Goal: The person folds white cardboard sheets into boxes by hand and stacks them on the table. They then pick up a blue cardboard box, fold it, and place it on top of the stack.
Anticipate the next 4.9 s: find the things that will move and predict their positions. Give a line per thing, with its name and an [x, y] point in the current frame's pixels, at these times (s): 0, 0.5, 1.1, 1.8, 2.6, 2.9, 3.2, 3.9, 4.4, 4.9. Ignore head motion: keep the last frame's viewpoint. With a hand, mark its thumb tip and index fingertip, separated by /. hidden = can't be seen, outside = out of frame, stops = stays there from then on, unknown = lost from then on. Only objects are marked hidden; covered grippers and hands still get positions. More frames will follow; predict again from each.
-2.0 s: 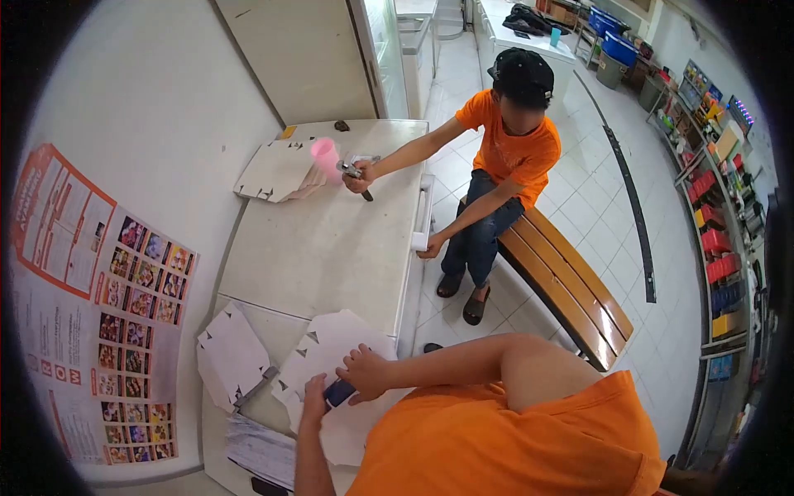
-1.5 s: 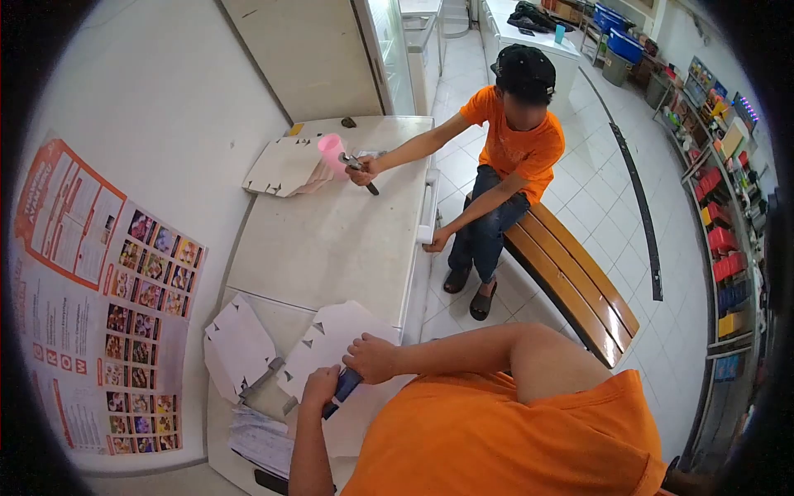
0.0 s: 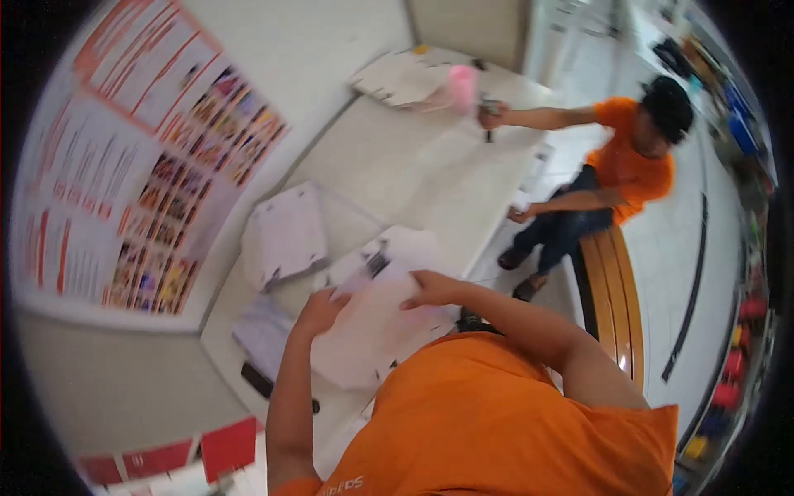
bunch of white and blue cardboard box blanks: [370, 316] [368, 288] [346, 269] [381, 255] [384, 263] [378, 258] [384, 278] [392, 282] [405, 276] [296, 239]
left hand: [348, 291]/[342, 288] [313, 281]/[265, 281] [321, 336]/[309, 318] [314, 304]/[303, 284] [342, 307]/[331, 295] [424, 330]/[388, 299] [408, 317]/[382, 294] [361, 269]/[356, 255] [350, 294]/[347, 278] [260, 275]/[265, 266]
right hand: [402, 304]/[400, 280] [403, 262]/[401, 254] [414, 240]/[414, 236] [483, 212]/[440, 223] [471, 214]/[438, 227] [424, 255]/[410, 217] [437, 210]/[397, 218] [385, 210]/[360, 234] [398, 226]/[384, 232] [450, 243]/[425, 261]

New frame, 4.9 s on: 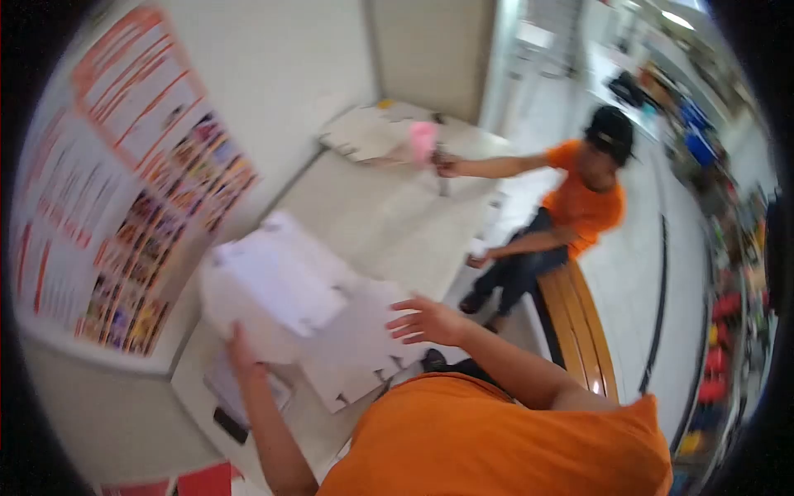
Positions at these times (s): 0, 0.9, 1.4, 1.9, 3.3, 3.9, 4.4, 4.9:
bunch of white and blue cardboard box blanks: [270, 288] [253, 284] stops
bunch of white and blue cardboard box blanks: [360, 345] [356, 340] [358, 340] [344, 338] [366, 356] [326, 331] [348, 330] [359, 336]
left hand: [236, 320]/[240, 311] [311, 356]/[304, 367] [314, 357]/[304, 368] [309, 359]/[295, 357] [319, 355]/[326, 335] [287, 365]/[271, 347] [316, 369]/[304, 349] [322, 374]/[309, 343]
right hand: [414, 291]/[392, 308] [405, 320]/[416, 310] [402, 316]/[417, 303] [387, 318]/[386, 314] [325, 358]/[287, 289] [397, 322]/[388, 309] [399, 307]/[394, 306] [410, 279]/[388, 295]

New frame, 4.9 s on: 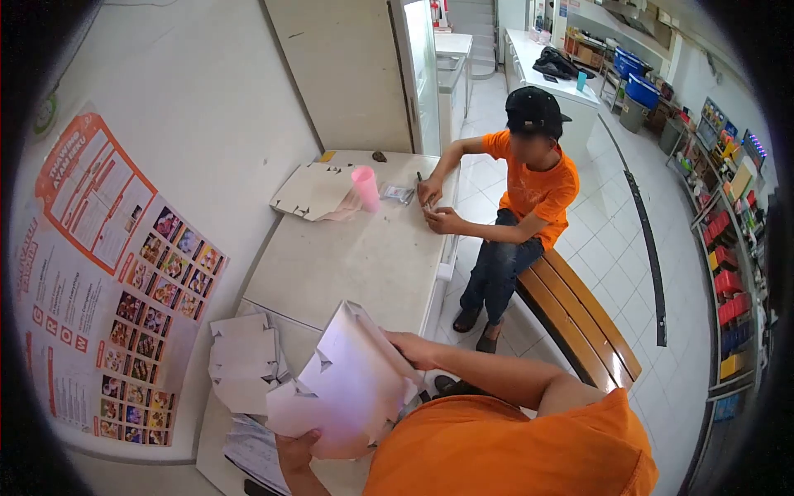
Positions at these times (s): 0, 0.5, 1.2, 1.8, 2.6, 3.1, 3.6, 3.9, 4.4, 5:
bunch of white and blue cardboard box blanks: [345, 387] [327, 365] [358, 381] [349, 368] [363, 407] [366, 398] [360, 402] [362, 407] [365, 404] [295, 369]
left hand: [321, 428]/[303, 403] [305, 394]/[281, 388] [365, 400]/[345, 378] [313, 394]/[294, 382] [340, 386]/[334, 376] [372, 402]/[335, 381] [330, 387]/[335, 389] [346, 369]/[340, 389] [348, 372]/[340, 385] [267, 380]/[262, 385]
right hand: [378, 324]/[363, 343] [355, 328]/[337, 332] [345, 315]/[326, 337] [336, 321]/[330, 333] [351, 380]/[341, 371] [365, 399]/[342, 376] [321, 370]/[332, 373] [337, 371]/[352, 366] [333, 362]/[354, 362] [331, 355]/[328, 350]

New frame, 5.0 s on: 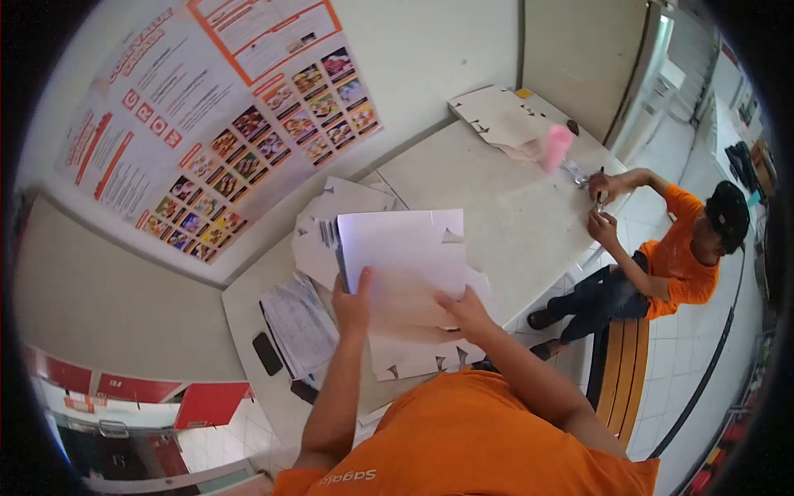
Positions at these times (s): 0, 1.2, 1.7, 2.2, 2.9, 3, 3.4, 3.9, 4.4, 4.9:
bunch of white and blue cardboard box blanks: [403, 273] [428, 337] [425, 358] [424, 349] [406, 313] [402, 299] [405, 286] [386, 300] [319, 237] [330, 239]
bunch of white and blue cardboard box blanks: [424, 347] [424, 347] [424, 347] [424, 347] [424, 347] [424, 347] [424, 347] [424, 347] [424, 347] [425, 322]
left hand: [369, 268]/[357, 267] [412, 345]/[387, 320] [413, 346]/[392, 352] [413, 342]/[391, 347] [382, 326]/[380, 306] [382, 309]/[378, 290] [387, 298]/[379, 285] [380, 285]/[365, 271] [271, 246]/[272, 266] [386, 329]/[367, 330]
right hand: [449, 283]/[443, 273] [409, 357]/[398, 320] [396, 325]/[411, 320] [394, 320]/[412, 324] [437, 308]/[470, 255] [432, 312]/[454, 251] [442, 307]/[468, 247] [389, 348]/[412, 287] [479, 279]/[493, 259] [478, 310]/[495, 303]

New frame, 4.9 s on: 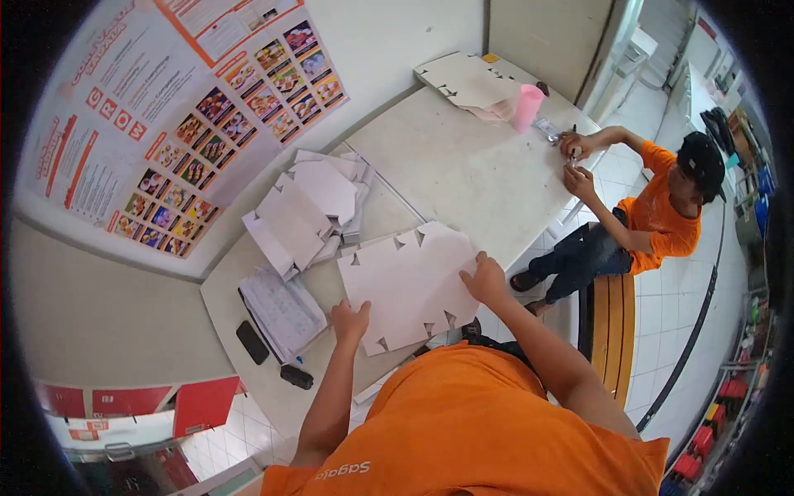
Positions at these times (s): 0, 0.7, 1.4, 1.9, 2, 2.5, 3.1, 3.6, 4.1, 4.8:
bunch of white and blue cardboard box blanks: [409, 285] [401, 278] [417, 288] [415, 305] [416, 311] [417, 298] [421, 296] [416, 304] [422, 305] [412, 291]
left hand: [369, 300]/[350, 304] [350, 300]/[348, 288] [360, 309]/[359, 303] [345, 306]/[350, 282] [359, 299]/[357, 282] [386, 290]/[378, 278] [379, 265]/[373, 262] [399, 271]/[389, 283] [404, 289]/[380, 286] [310, 280]/[357, 287]
right hand: [462, 271]/[479, 263] [470, 269]/[461, 247] [402, 308]/[372, 253] [399, 290]/[389, 270] [402, 290]/[393, 270] [401, 283]/[398, 274] [389, 305]/[384, 260] [385, 259]/[385, 258] [384, 274]/[396, 273] [396, 278]/[399, 263]

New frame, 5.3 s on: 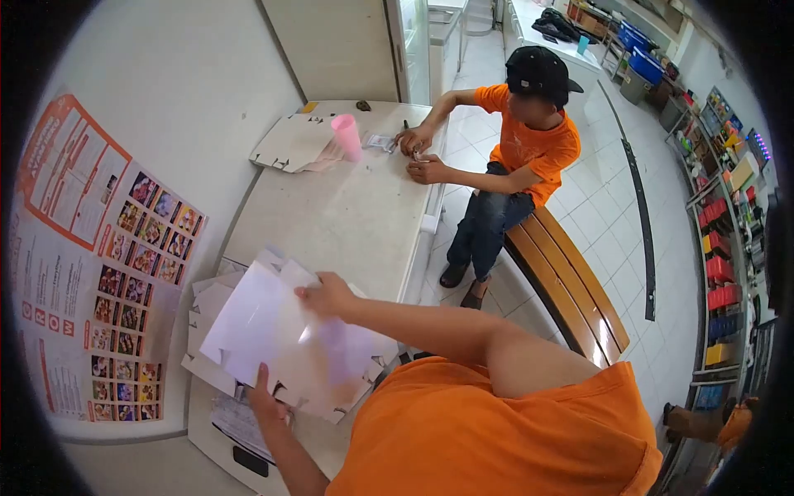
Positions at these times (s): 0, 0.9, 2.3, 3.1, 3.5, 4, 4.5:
bunch of white and blue cardboard box blanks: [292, 332] [328, 370] [334, 387] [338, 369] [335, 315] [318, 294] [309, 277]
left hand: [261, 361]/[255, 354] [315, 355]/[307, 355] [336, 356]/[321, 366] [316, 356]/[310, 358] [292, 337]/[245, 325] [280, 354]/[268, 351] [257, 362]/[231, 350]
right hand: [297, 292]/[314, 281] [329, 343]/[331, 340] [322, 350]/[333, 344] [356, 327]/[353, 336] [362, 311]/[362, 306] [365, 254]/[362, 256] [371, 225]/[362, 220]

